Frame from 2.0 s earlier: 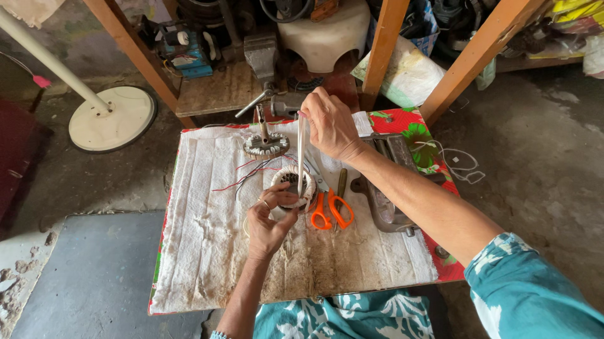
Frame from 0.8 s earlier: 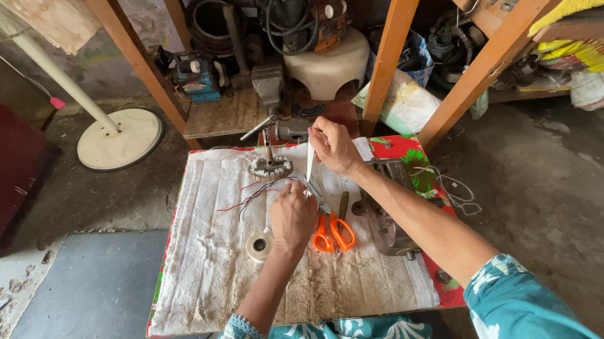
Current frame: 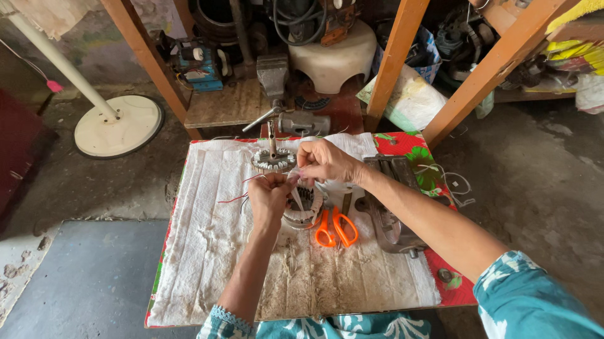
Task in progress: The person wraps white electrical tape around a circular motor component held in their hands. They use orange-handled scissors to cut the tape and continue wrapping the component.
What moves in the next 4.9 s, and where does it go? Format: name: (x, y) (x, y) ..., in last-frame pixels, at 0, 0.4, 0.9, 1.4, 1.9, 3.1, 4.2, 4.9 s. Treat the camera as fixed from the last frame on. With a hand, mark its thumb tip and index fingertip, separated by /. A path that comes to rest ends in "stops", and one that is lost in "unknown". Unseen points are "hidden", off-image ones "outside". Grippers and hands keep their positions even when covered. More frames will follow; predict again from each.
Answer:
left hand: (295, 178)/(292, 184) (294, 167)/(292, 169) (292, 154)/(291, 162) (330, 225)/(281, 157) (288, 185)/(296, 170) (291, 187)/(291, 177) (301, 215)/(299, 207) (300, 217)/(297, 212)
right hand: (301, 175)/(303, 170) (296, 192)/(293, 184) (294, 199)/(298, 195) (289, 180)/(295, 190) (290, 173)/(297, 187) (288, 169)/(298, 186) (290, 167)/(295, 183) (289, 164)/(292, 180)

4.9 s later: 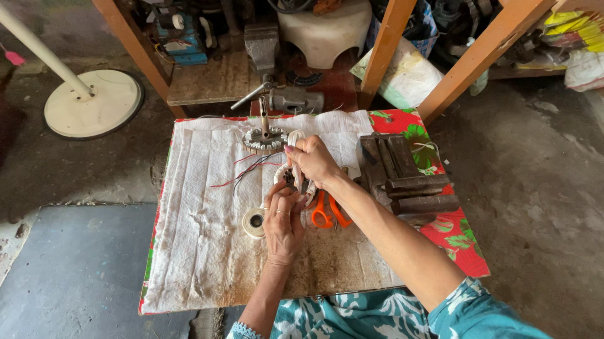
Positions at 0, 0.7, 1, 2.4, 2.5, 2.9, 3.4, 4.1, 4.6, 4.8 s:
strip of white tape: (296, 168) (313, 167) (316, 165) (334, 182) (330, 177) (334, 175) (366, 222) (319, 206) (358, 209) (364, 199)
left hand: (300, 201)/(298, 196) (311, 194)/(306, 186) (314, 184)/(309, 183) (310, 182)/(304, 182) (308, 183)/(306, 182) (311, 187)/(304, 184) (306, 190)/(304, 186) stops
right hand: (286, 147)/(291, 163) (308, 165)/(310, 181) (310, 160)/(311, 175) (315, 203)/(317, 198) (317, 196)/(318, 195) (322, 189)/(323, 184) (395, 232)/(393, 219) (328, 229)/(339, 215) (392, 223)/(379, 230) (394, 213)/(377, 217)

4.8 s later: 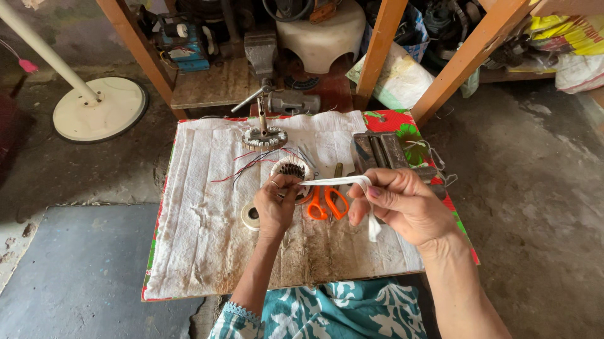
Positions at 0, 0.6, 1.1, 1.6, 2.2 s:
strip of white tape: (344, 181) (326, 207) (323, 207) (322, 201) (311, 195)
right hand: (371, 193)/(356, 197) (349, 218)/(343, 216) (348, 230)/(347, 214) (325, 233)/(327, 229) (320, 216)/(320, 217)

